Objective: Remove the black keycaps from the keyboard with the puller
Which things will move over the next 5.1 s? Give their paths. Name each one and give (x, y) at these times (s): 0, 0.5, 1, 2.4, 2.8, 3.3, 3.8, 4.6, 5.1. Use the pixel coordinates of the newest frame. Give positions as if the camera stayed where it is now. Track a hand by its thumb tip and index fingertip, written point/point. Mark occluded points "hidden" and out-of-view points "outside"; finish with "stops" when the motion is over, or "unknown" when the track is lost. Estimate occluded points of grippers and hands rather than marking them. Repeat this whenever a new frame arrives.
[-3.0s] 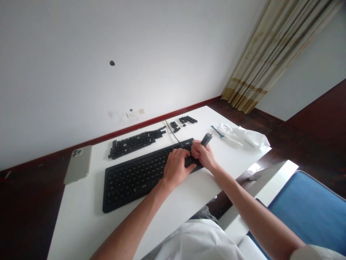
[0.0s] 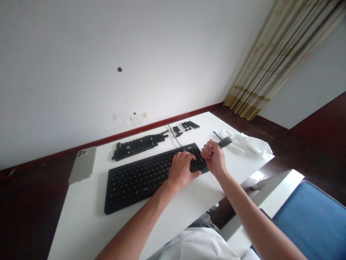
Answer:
dark slim keycap puller tool: (221, 144) (215, 152) (209, 146) (221, 158) (223, 158) (210, 149) (215, 155) (218, 166) (245, 170)
left hand: (199, 172)/(195, 161) (199, 169)/(196, 167) (199, 169)/(195, 166) (200, 169)/(198, 166) (201, 167)/(198, 166) (201, 168)/(198, 166) (201, 168)/(199, 169) (198, 163)/(199, 165) (190, 158)/(195, 157)
right hand: (208, 138)/(213, 150) (202, 145)/(207, 157) (197, 144)/(203, 155) (211, 147)/(213, 162) (212, 147)/(215, 162) (203, 145)/(206, 155) (205, 148)/(207, 161) (207, 158)/(210, 163) (233, 160)/(235, 163)

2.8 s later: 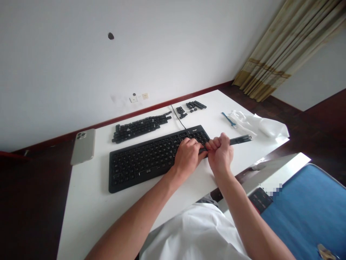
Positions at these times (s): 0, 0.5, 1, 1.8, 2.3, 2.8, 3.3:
dark slim keycap puller tool: (234, 142) (219, 132) (225, 138) (228, 150) (256, 154) (221, 135) (200, 110)
long black keycap: hidden hidden hidden hidden (236, 145) (213, 127) (197, 114)
left hand: (206, 150)/(203, 149) (206, 152)/(203, 149) (206, 151)/(204, 152) (204, 146)/(204, 148) (195, 141)/(200, 140) (196, 143)/(201, 144) (197, 144)/(201, 144)
right hand: (222, 129)/(223, 145) (212, 127)/(213, 138) (214, 130)/(215, 145) (215, 141)/(218, 147) (244, 144)/(245, 146) (223, 135)/(218, 132) (195, 112)/(199, 114)

